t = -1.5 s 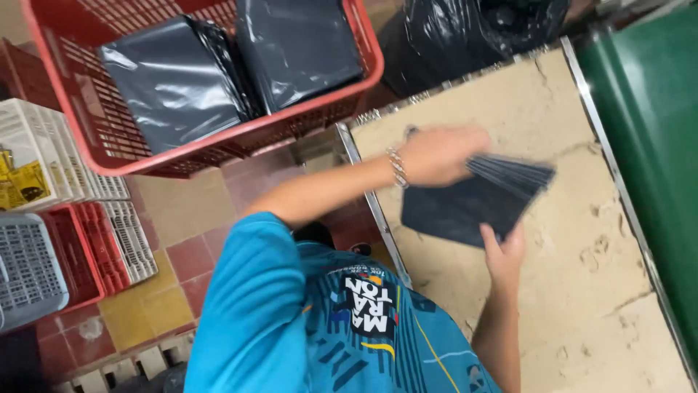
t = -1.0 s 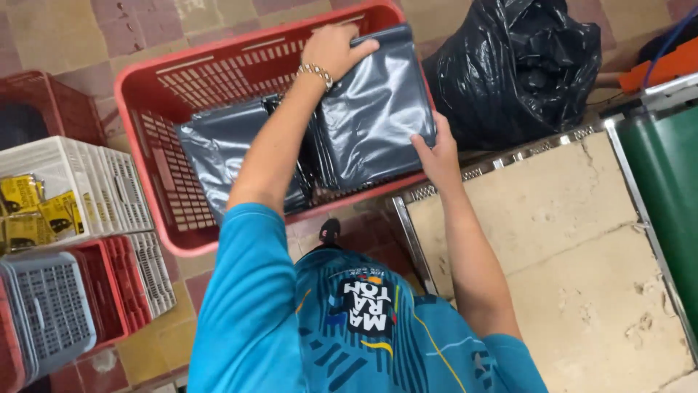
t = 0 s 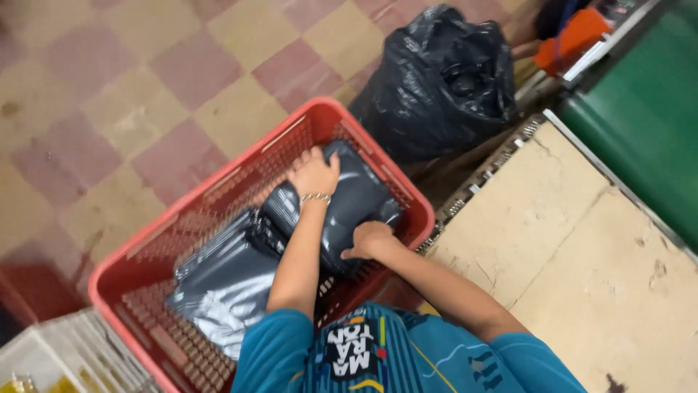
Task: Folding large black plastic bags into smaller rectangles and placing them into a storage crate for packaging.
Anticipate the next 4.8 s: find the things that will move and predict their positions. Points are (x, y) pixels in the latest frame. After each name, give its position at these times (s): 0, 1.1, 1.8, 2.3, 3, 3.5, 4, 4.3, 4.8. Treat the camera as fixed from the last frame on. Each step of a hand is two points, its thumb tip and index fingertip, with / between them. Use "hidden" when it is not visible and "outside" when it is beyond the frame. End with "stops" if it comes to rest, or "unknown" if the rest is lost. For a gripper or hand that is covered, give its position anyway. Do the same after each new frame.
glossy black plastic bag stack: hidden hidden hidden outside outside outside (634, 280) (625, 272) (619, 279)
left hand: (336, 156)/(318, 156) (586, 285)/(583, 280) (644, 213)/(637, 217) (655, 188)/(639, 190) (603, 301)/(602, 307) outside (598, 283)/(558, 266) (518, 293)/(504, 296) (510, 286)/(501, 288)
right hand: (338, 260)/(366, 247) outside/(677, 391) outside outside outside outside (660, 320)/(652, 316) (637, 345)/(632, 344) (623, 367)/(624, 368)

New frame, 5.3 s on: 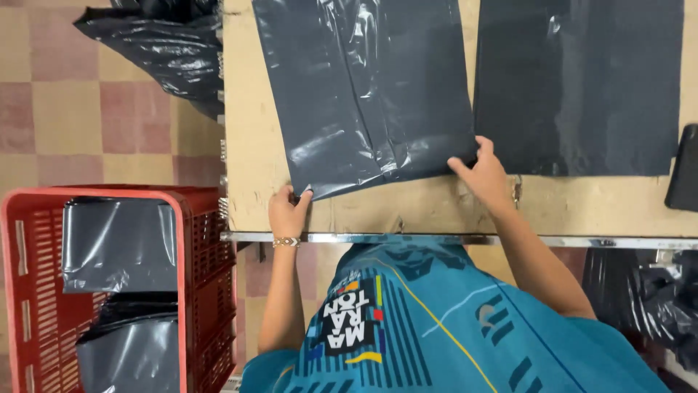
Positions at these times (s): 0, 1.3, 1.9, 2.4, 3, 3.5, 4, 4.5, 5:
glossy black plastic bag stack: (369, 85) (365, 75) (382, 115) (383, 142) (389, 141) (375, 135) (382, 162) (426, 149) (457, 177)
black plastic bag stack: (578, 79) (578, 79) (578, 79) (578, 79) (578, 79) (578, 79) (578, 79) (578, 79) (598, 72)
left hand: (309, 194)/(299, 197) (395, 126)/(380, 100) (261, 78)/(320, 83) (287, 118)/(267, 107) (334, 93)/(333, 87) (351, 156)/(338, 121) (373, 235)/(361, 228) (362, 136)/(352, 138) (516, 165)/(525, 143)
right hand: (450, 161)/(478, 141) (417, 19)/outside (450, 79)/(468, 50) (477, 124)/(469, 135) (431, 73)/(433, 70) (384, 124)/(379, 96) (375, 234)/(367, 213) (444, 175)/(433, 178) (659, 113)/(684, 110)

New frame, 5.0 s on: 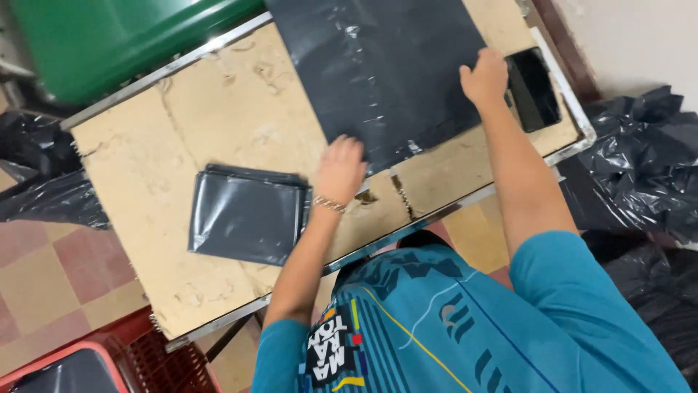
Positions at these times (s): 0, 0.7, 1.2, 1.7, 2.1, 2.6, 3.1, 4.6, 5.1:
black plastic bag stack: (376, 66) (368, 63) (368, 37) (394, 59) (395, 75) (381, 116) (357, 60) (373, 86) (395, 136)
left hand: (364, 165)/(358, 146) (412, 156)/(405, 147) (384, 155)/(376, 141) (460, 177)/(406, 152) (390, 201)/(389, 180) (315, 115)/(307, 105) (327, 160)/(320, 158) (358, 92)/(354, 82) (288, 121)/(309, 121)
right hand: (463, 64)/(481, 52) (453, 64)/(473, 66) (483, 18)/outside (498, 42)/(491, 26) (537, 85)/(508, 55) (522, 56)/(512, 53) (410, 3)/outside outside (468, 101)/(468, 104)

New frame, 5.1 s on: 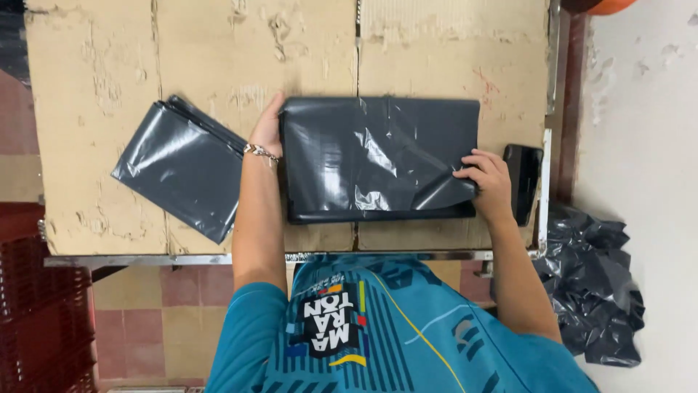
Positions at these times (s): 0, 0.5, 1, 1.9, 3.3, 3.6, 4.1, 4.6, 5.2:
black plastic bag stack: (381, 158) (380, 161) (417, 185) (382, 184) outside outside outside outside outside
left hand: (280, 95)/(303, 105) (333, 220)/(332, 209) (411, 131)/(399, 168) (297, 208)/(297, 187) outside outside outside (109, 128)/(105, 120) outside/(206, 9)
right hand: (457, 172)/(456, 174) (384, 231)/(380, 184) (424, 245)/(427, 232) (404, 195)/(401, 187) outside outside outside (322, 127)/(313, 127) (430, 29)/(416, 26)

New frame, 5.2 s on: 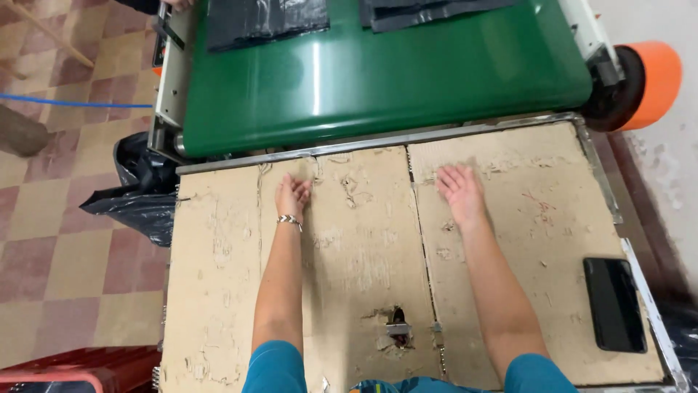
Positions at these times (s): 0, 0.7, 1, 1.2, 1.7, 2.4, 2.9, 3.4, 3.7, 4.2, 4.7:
glossy black plastic bag stack: (267, 20) (260, 109) (250, 146) (235, 197) (223, 370) (269, 245) (282, 263) (289, 259) (287, 259) (285, 307) (295, 309)
black plastic bag stack: (436, 11) (450, 93) (464, 166) stops
left hand: (286, 173)/(293, 178) (243, 179)/(257, 181) (240, 236)/(244, 240) (223, 306)/(230, 299) outside (215, 338)/(207, 340) (221, 343)/(204, 346) (301, 298)/(285, 274) (292, 289)/(283, 272) (168, 284)/(202, 288) (233, 371)/(218, 345)
right hand: (469, 166)/(456, 165) (451, 159)/(452, 161) (430, 288)/(425, 290) (353, 301)/(372, 269) outside (350, 290)/(359, 281) (362, 308)/(374, 302) (312, 210)/(341, 202) (313, 189)/(327, 181) (336, 322)/(340, 313) (365, 345)/(345, 326)

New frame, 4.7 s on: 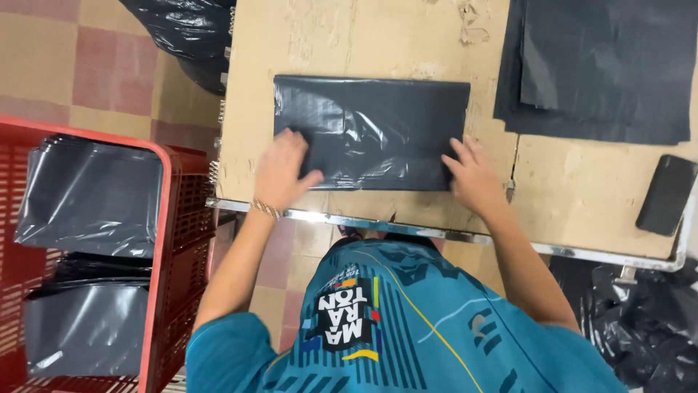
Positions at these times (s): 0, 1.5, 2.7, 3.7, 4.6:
glossy black plastic bag stack: (371, 134) (387, 144) (370, 135) stops
black plastic bag stack: (600, 66) (600, 66) (654, 8) (615, 113) (575, 79)
left hand: (315, 171)/(303, 141) (389, 96)/(374, 89) (530, 111)/(545, 91) (588, 5)/(587, 20) (485, 154)/(476, 126)
right hand: (450, 177)/(438, 154) (585, 167)/(583, 157) outside outside (640, 180)/(667, 158)

